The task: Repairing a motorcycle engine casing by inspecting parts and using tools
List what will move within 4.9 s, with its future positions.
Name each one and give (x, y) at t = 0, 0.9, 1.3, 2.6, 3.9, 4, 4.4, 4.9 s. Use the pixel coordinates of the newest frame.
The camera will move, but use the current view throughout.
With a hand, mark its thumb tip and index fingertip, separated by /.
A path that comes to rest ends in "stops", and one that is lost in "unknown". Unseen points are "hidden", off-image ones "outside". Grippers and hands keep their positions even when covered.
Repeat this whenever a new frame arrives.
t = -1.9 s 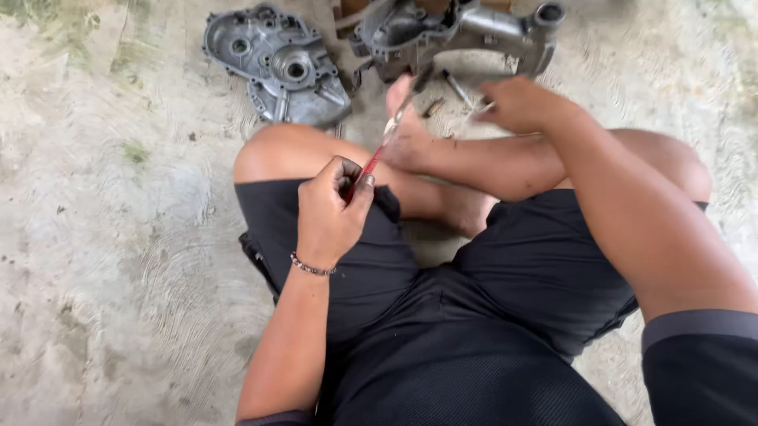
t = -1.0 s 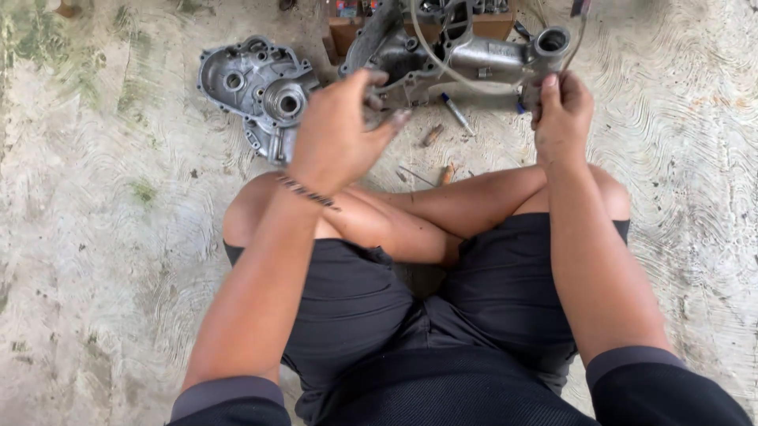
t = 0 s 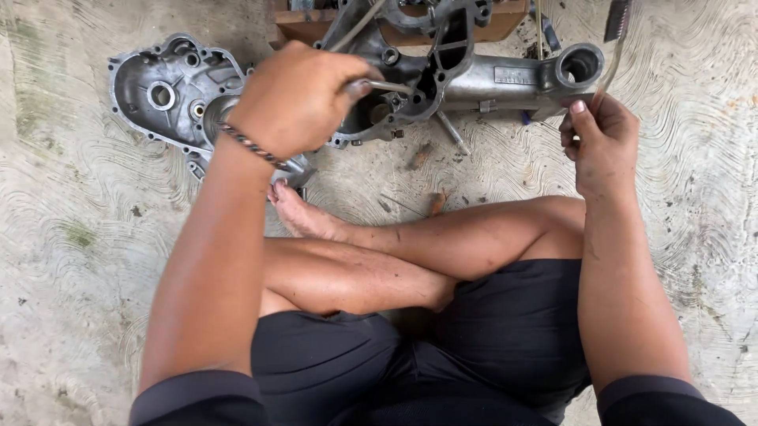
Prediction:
red-handled small brush: (608, 77) (590, 84) (583, 88) (541, 95) (538, 95) (533, 101) (473, 146) (540, 144)
translucent hose: (373, 84) (388, 77) (366, 37) outside hidden hidden hidden hidden
left hand: (367, 87)/(367, 102) (374, 83)/(373, 92) (358, 81)/(369, 72) outside (297, 164)/(259, 100) (356, 158)/(333, 87) (374, 175)/(390, 162) (445, 205)/(450, 206)
right hand: (577, 105)/(569, 110) (563, 105)/(553, 110) (564, 108)/(554, 109) (539, 121)/(534, 121) (538, 122)/(537, 116) (535, 126)/(534, 121) (490, 161)/(484, 155) (560, 163)/(552, 163)

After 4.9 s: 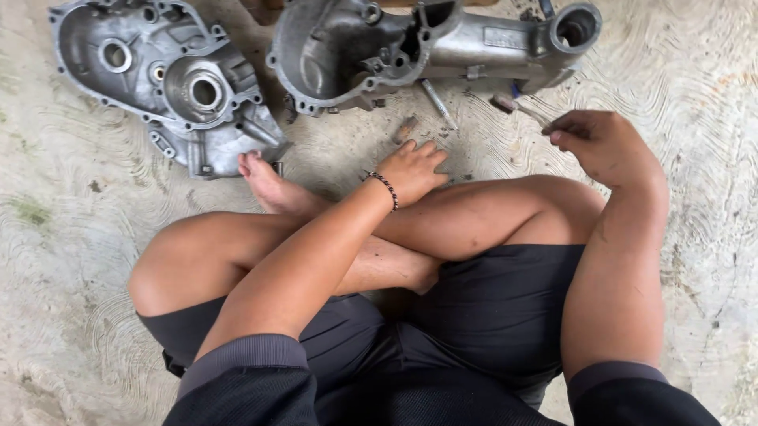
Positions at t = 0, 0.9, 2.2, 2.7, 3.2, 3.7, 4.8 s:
red-handled small brush: (535, 116) hidden (472, 144) (444, 164) (437, 137) (439, 149) (460, 213)
short steel pin: hidden hidden (430, 165) (395, 190) (403, 163) (359, 147) (399, 178)
left hand: (434, 181)/(439, 183) (413, 163)/(418, 118) (420, 185)/(437, 134) (394, 228)/(412, 139) (403, 170)/(394, 128) (354, 192)/(369, 112) (401, 210)/(399, 146)
right hand: (555, 136)/(547, 136) (596, 218)/(600, 229) (440, 179)/(442, 175) (405, 197)/(399, 190) (397, 188)/(416, 176) (439, 131)/(430, 155) (479, 204)/(424, 202)

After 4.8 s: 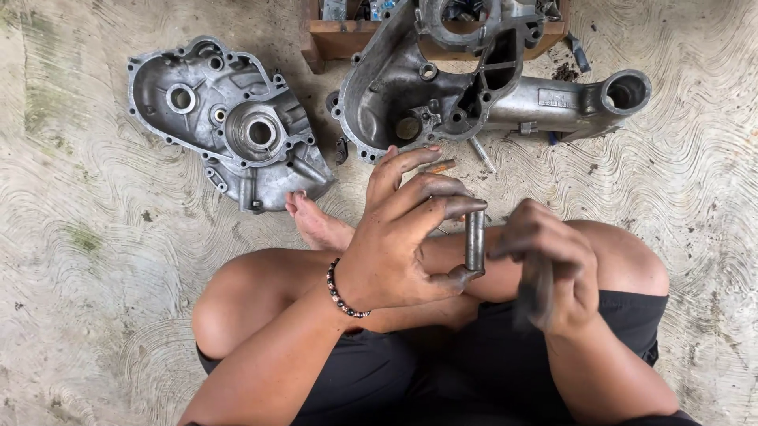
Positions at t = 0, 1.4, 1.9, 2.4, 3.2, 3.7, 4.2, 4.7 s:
red-handled small brush: (539, 278) (518, 223) (503, 263) (513, 273) (507, 264) (502, 260) (525, 260) (520, 285)
short steel pin: (475, 239) (468, 244) (476, 275) (485, 285) (483, 282) (477, 269) (482, 281) (475, 272)
left hand: (474, 269)/(478, 211) (465, 263)/(475, 219) (489, 263)/(493, 240) (493, 285)/(492, 253) (490, 277)/(494, 246) (492, 280)/(487, 233) (486, 307)/(490, 246) (481, 317)/(480, 229)
right hand: (570, 277)/(493, 260) (544, 215)/(517, 216) (527, 261)/(506, 229) (535, 269)/(509, 240) (535, 243)/(504, 241) (529, 223)/(501, 239) (537, 259)/(512, 247) (534, 272)/(510, 262)

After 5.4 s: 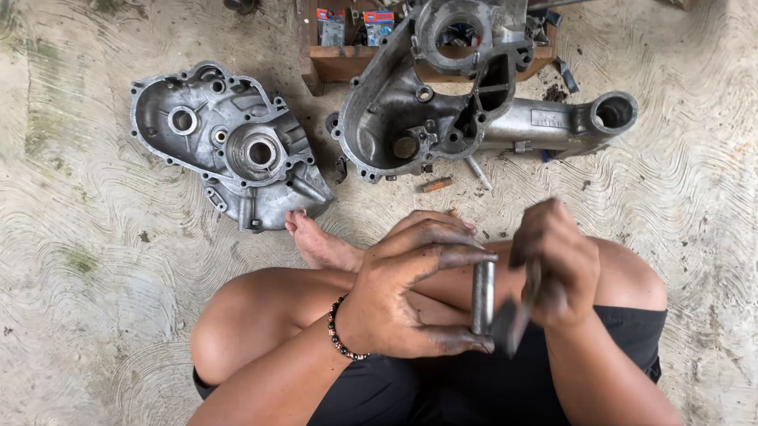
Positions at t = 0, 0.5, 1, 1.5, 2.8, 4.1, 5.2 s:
red-handled small brush: (527, 298) (521, 311) (518, 304) (519, 295) (508, 287) (445, 241) (352, 185)
large engine casing with long arm: (476, 114) (476, 114) (476, 114) (476, 114) (476, 114) (476, 114) (467, 184)
short steel pin: (483, 298) (486, 297) (487, 302) (490, 299) (487, 285) (448, 243) (322, 182)
left hand: (487, 350)/(485, 258) (493, 341)/(494, 256) (486, 346)/(493, 259) (495, 346)/(495, 258) (493, 325)/(489, 245) (473, 274)/(437, 207) (353, 220)/(306, 142)
right hand: (530, 285)/(516, 272) (529, 281)/(510, 288) (542, 301)/(501, 289) (490, 281)/(505, 279) (537, 283)/(498, 283) (464, 263)/(454, 241) (480, 136)/(505, 99)

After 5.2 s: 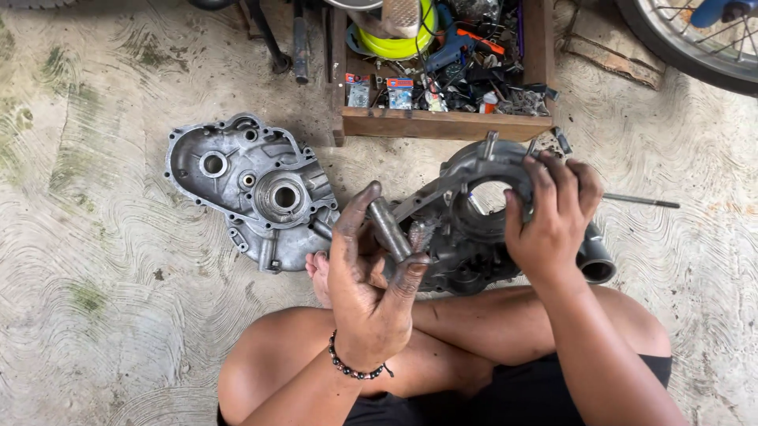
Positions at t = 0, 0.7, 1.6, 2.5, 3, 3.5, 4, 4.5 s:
red-handled small brush: (417, 233) (457, 221) hidden (373, 339) (374, 311) (375, 283) (386, 273) (450, 344)
large engine casing with long arm: (491, 231) (481, 260) stops
short steel pin: (390, 230) (441, 217) (398, 193) (383, 211) (434, 275) (476, 281) (482, 296) (463, 288)
long steel socket tube: hidden hidden hidden (586, 30) (540, 247) (522, 287) (504, 313) (471, 270)
left hand: (422, 264)/(372, 194) (460, 233)/(431, 183) (422, 213)/(393, 165) (397, 226)/(394, 179) (456, 287)/(455, 260) (487, 296)/(503, 261) (488, 300)/(499, 276) (470, 276)/(474, 272)
right hand: (509, 191)/(530, 161) (534, 241)/(585, 186) (451, 109)/(455, 104) (602, 22)/(570, 7) (549, 264)/(571, 225) (497, 296)/(521, 268) (501, 319)/(502, 289) (489, 310)/(506, 282)

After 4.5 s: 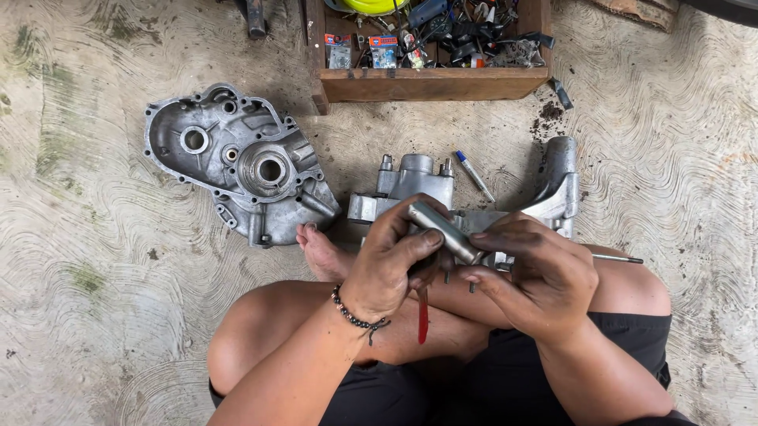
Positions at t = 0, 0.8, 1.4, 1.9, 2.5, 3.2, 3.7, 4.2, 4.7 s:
short steel pin: (437, 252) (401, 238) (333, 177) (345, 180) (344, 187) (330, 189) stops
long steel socket tube: (445, 233) (464, 257) (381, 149) (395, 156) (393, 160) (381, 159) (382, 161) (378, 159) (383, 166)
white plastic bottle with orange label: hidden hidden hidden (475, 33) outside outside outside (687, 270) (665, 112)
left hand: (441, 238)/(449, 235) (438, 250)/(449, 239) (366, 161)/(369, 155) (379, 168)/(381, 160) (381, 174)/(378, 161) (366, 173)/(367, 162) (367, 173)/(366, 161) (363, 174)/(361, 161) (369, 175)/(368, 162)
right hand: (465, 274)/(483, 244) (508, 271)/(511, 219) (476, 23)/(484, 12) outside (486, 9)/outside (704, 6)/outside outside (673, 233)/(655, 215) (672, 147)/(722, 118)

